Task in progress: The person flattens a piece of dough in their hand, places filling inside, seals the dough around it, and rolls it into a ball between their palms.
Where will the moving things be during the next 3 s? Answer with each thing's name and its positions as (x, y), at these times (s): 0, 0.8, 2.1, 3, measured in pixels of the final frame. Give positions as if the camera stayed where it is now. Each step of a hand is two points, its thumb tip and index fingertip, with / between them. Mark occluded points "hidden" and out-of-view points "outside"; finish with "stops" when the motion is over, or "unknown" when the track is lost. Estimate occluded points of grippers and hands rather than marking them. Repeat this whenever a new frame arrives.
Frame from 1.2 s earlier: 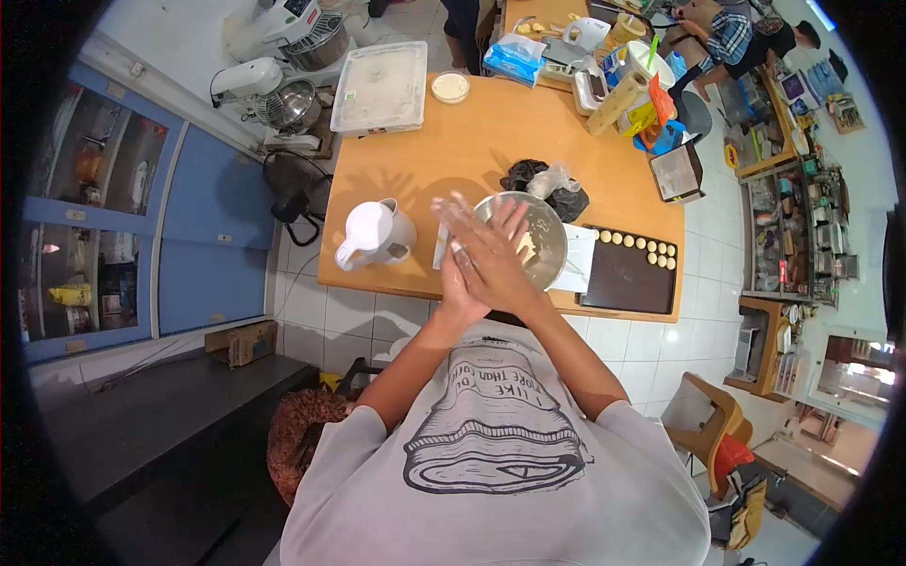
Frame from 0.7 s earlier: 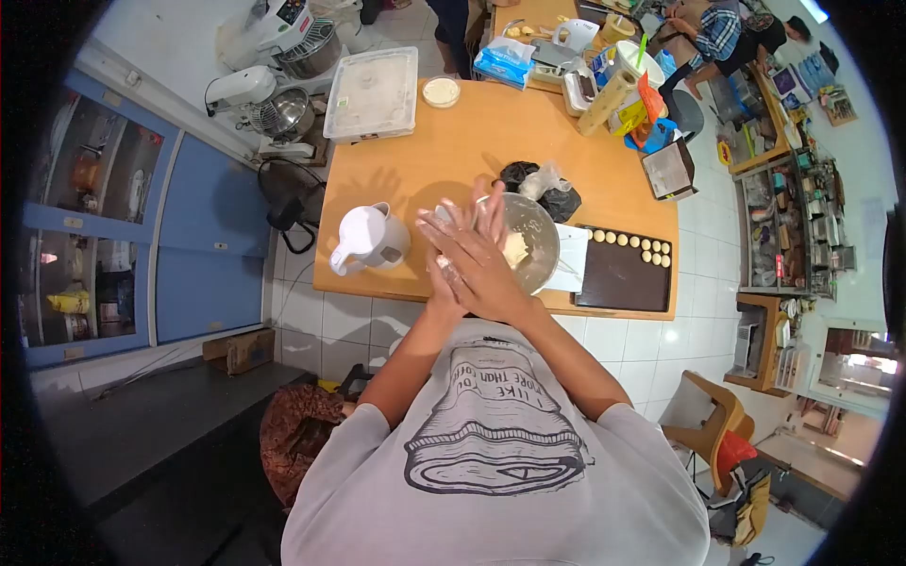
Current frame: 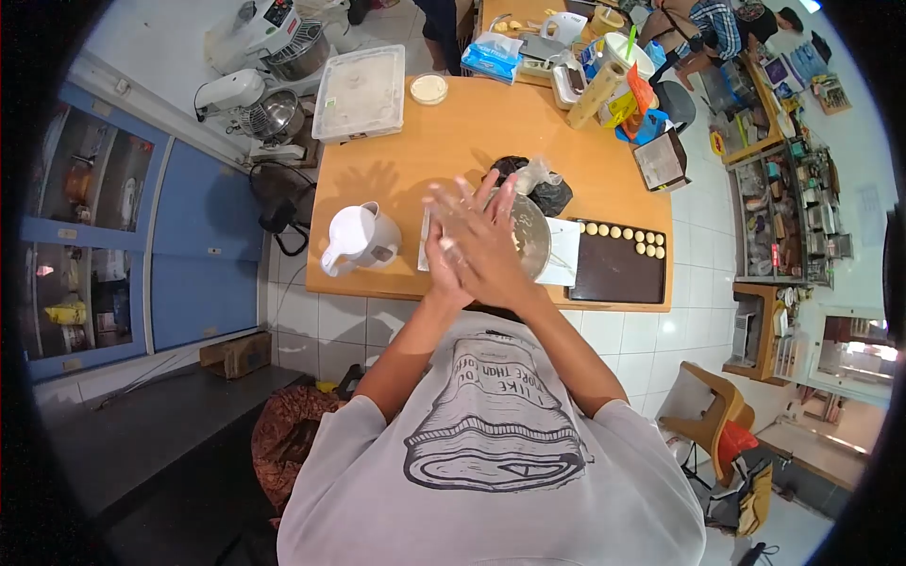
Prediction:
left hand: (426, 202)/(486, 171) (408, 203)/(467, 168) (428, 206)/(480, 175) (430, 206)/(481, 177)
right hand: (455, 235)/(450, 185) (441, 242)/(427, 201) (448, 250)/(433, 209) (440, 261)/(415, 222)

